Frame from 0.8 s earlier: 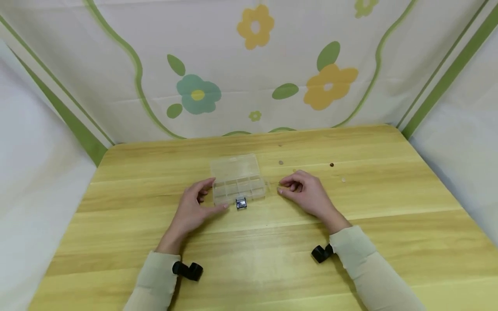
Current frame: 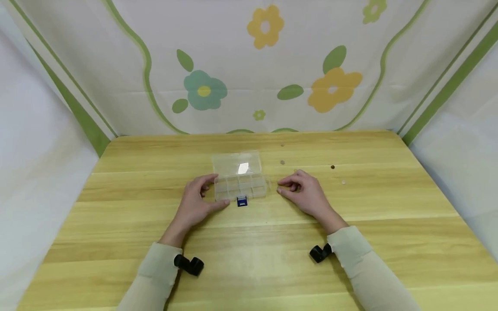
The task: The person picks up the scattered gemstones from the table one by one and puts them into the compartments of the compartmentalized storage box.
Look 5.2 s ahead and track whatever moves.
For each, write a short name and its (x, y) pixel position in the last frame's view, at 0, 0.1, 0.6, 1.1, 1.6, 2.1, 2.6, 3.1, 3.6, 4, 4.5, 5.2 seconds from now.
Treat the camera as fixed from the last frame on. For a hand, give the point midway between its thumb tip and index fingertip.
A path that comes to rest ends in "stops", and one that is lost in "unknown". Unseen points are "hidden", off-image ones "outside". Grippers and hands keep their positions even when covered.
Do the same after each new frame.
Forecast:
small orange gemstone: (279, 187) (279, 187) (279, 188) (279, 186) (279, 184) (274, 185) (268, 183) (263, 184) (263, 184) (263, 185) (263, 184) (258, 189)
right hand: (279, 188) (279, 190) (281, 191) (281, 189) (280, 187) (276, 187) (270, 185) (264, 186) stops

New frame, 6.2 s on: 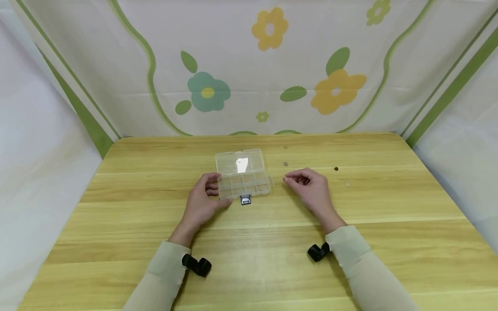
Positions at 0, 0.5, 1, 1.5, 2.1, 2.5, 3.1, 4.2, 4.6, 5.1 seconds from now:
small pale gemstone: hidden (300, 176) (300, 176) (300, 175) (300, 176) (303, 173) (305, 169) (296, 167) (287, 169) (275, 172)
right hand: (286, 178) (301, 173) (305, 175) (302, 177) (303, 178) (306, 174) (310, 169) (300, 167) (291, 170) (278, 172)

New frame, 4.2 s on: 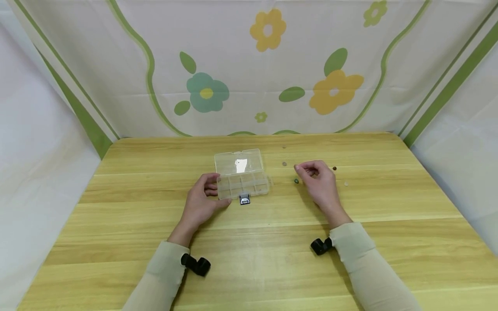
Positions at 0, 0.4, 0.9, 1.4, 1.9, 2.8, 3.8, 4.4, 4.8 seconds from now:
small pale gemstone: (295, 167) (285, 169) (274, 172) (266, 171) (263, 173) (261, 176) hidden hidden hidden
right hand: (298, 167) (289, 170) (277, 172) (269, 172) (265, 173) (263, 177) (265, 176) (284, 165) (297, 162)

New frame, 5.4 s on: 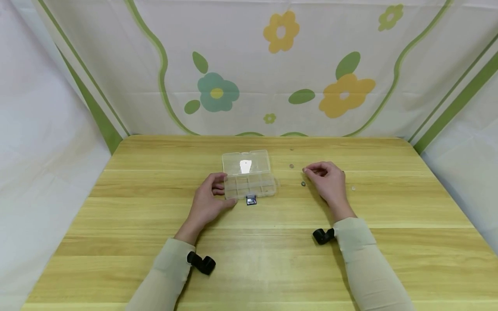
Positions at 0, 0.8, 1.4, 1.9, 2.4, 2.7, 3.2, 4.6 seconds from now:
small yellow gemstone: (304, 174) (304, 174) (304, 174) (303, 174) (304, 170) (306, 167) (301, 166) (283, 171)
right hand: (308, 169) (306, 174) (306, 175) (307, 175) (308, 170) (310, 167) (305, 166) (284, 172)

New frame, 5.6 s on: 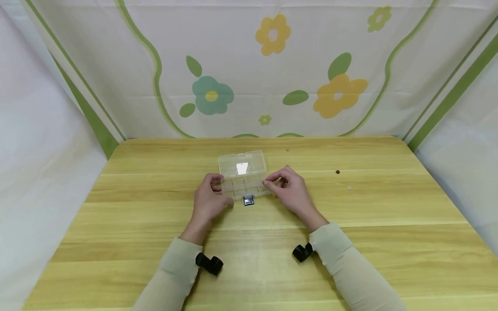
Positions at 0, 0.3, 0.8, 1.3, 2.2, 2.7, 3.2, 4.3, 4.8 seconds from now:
right hand: (265, 183) (262, 185) (259, 188) (258, 188) (258, 188) (258, 188) (259, 186) (295, 168) (297, 172)

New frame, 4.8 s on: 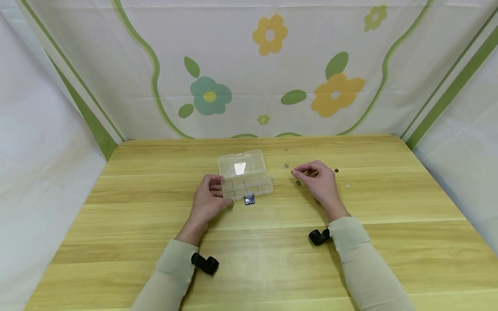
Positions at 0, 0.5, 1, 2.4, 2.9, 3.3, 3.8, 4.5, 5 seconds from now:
dark green gemstone: (299, 183) (299, 183) (299, 183) (297, 183) (295, 177) (294, 176) (290, 174) (282, 172) (271, 173)
right hand: (296, 171) (299, 174) (298, 179) (299, 182) (298, 177) (296, 176) (293, 174) (285, 174) (274, 175)

